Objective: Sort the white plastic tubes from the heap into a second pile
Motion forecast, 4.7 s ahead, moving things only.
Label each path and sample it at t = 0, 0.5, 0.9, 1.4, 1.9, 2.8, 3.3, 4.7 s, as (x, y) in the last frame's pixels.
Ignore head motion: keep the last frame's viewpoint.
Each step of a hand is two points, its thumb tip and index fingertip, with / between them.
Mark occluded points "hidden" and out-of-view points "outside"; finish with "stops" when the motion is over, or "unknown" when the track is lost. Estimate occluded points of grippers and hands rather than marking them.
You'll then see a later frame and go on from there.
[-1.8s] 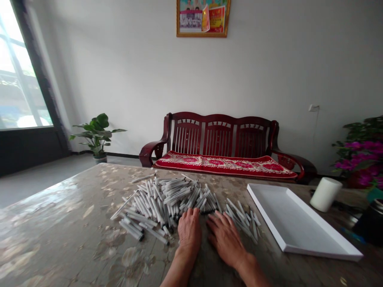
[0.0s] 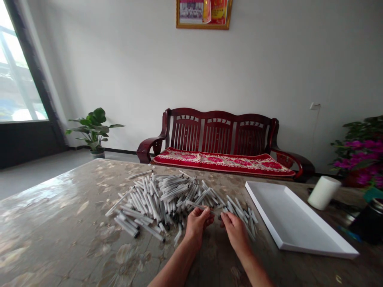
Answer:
white plastic tube: (205, 208) (204, 208) (204, 209) (195, 207) (192, 206) (202, 204) (217, 208) hidden
thin pen refill with dark tip: hidden hidden hidden (225, 209) (235, 208) (230, 214) (232, 214) hidden
left hand: (210, 208)/(208, 210) (211, 209)/(208, 210) (210, 207)/(207, 211) (203, 203)/(200, 206) (199, 201)/(199, 206) (215, 209)/(215, 211) (216, 218)/(219, 217) (197, 216)/(201, 206)
right hand: (221, 213)/(218, 221) (219, 214)/(217, 216) (221, 214)/(217, 216) (237, 212)/(234, 210) (244, 212)/(241, 211) (229, 215)/(227, 214) (235, 210)/(230, 208) (220, 227)/(212, 221)

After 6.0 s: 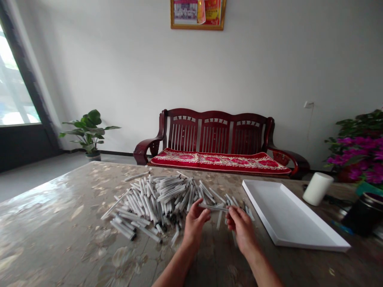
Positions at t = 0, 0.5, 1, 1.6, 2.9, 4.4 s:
white plastic tube: hidden hidden hidden (200, 207) (213, 208) (208, 210)
left hand: (209, 208)/(204, 200) (209, 207)/(212, 211) (208, 207)/(210, 210) (201, 204)/(204, 202) (207, 206)/(201, 200) (206, 207)/(206, 209)
right hand: (228, 207)/(226, 209) (217, 214)/(214, 222) (229, 212)/(225, 207) (214, 219)/(212, 228) (231, 206)/(230, 211) (225, 210)/(221, 212)

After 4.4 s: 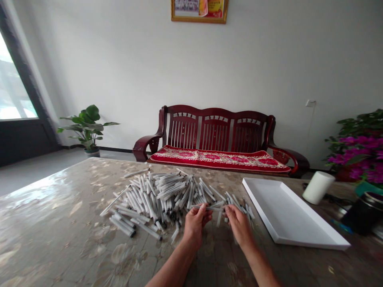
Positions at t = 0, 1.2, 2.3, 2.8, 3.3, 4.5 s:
white plastic tube: (208, 208) (208, 208) (215, 214) hidden hidden hidden
left hand: (207, 204)/(206, 206) (206, 202)/(203, 207) (213, 220)/(218, 204) (199, 215)/(205, 209) (210, 220)/(213, 215) (206, 220)/(209, 219)
right hand: (225, 208)/(222, 210) (225, 209)/(221, 208) (230, 213)/(227, 212) (220, 223)/(214, 219) (228, 219)/(223, 216) (235, 206)/(234, 206)

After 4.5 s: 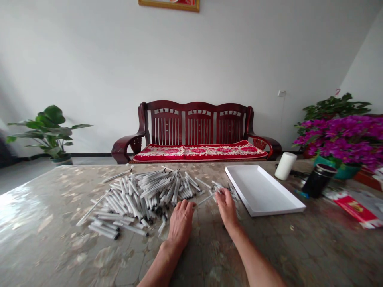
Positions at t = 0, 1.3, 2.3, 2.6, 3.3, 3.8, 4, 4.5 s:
white plastic tube: hidden (184, 201) (189, 203) (186, 201) (184, 200) (192, 196) (197, 196) hidden
left hand: (191, 210)/(195, 208) (187, 197)/(186, 198) (190, 196)/(187, 200) (187, 196)/(185, 200) (186, 195)/(184, 199) (195, 198)/(194, 194) (199, 203)/(201, 198) (218, 235)/(226, 237)
right hand: (216, 192)/(216, 192) (210, 200)/(206, 200) (203, 200)/(200, 209) (201, 204)/(201, 204) (203, 202)/(202, 205) (229, 193)/(228, 191) (223, 195)/(221, 192) (214, 203)/(209, 201)

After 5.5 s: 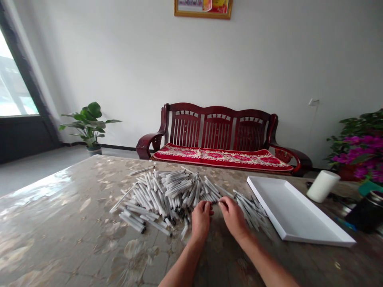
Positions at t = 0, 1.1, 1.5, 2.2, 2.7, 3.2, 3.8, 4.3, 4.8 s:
white plastic tube: (209, 203) (211, 202) (211, 201) (211, 202) (210, 202) (209, 200) (195, 197) (212, 203) hidden
left hand: (212, 202)/(213, 205) (214, 199)/(211, 204) (215, 199)/(211, 204) (214, 199)/(211, 203) (213, 198)/(210, 204) (213, 198)/(210, 204) (201, 194)/(199, 198) (220, 202)/(217, 203) (212, 210)/(216, 207)
right hand: (221, 202)/(218, 203) (228, 205)/(224, 211) (228, 204)/(223, 209) (229, 204)/(224, 204) (228, 206)/(225, 206) (230, 207)/(226, 203) (260, 200)/(260, 200) (237, 207)/(235, 202) (243, 206)/(241, 202)

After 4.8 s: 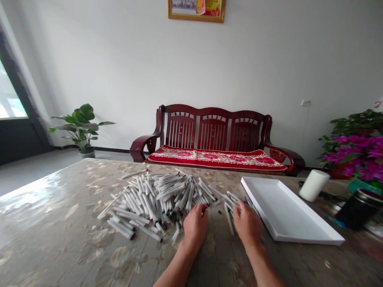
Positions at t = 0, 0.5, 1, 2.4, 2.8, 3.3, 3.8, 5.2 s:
white plastic tube: hidden hidden hidden (205, 205) (204, 205) (202, 205) (197, 203) hidden
left hand: (205, 212)/(209, 210) (205, 217)/(207, 214) (204, 214)/(207, 211) (210, 203)/(207, 209) (209, 203)/(205, 207) (207, 201)/(204, 208) (203, 199)/(199, 207) (215, 207)/(214, 210)
right hand: (236, 207)/(235, 203) (220, 201)/(218, 199) (220, 197)/(219, 198) (223, 208)/(219, 214) (222, 210)/(220, 215) (221, 212)/(218, 210) (226, 211)/(222, 208) (217, 212)/(215, 222)

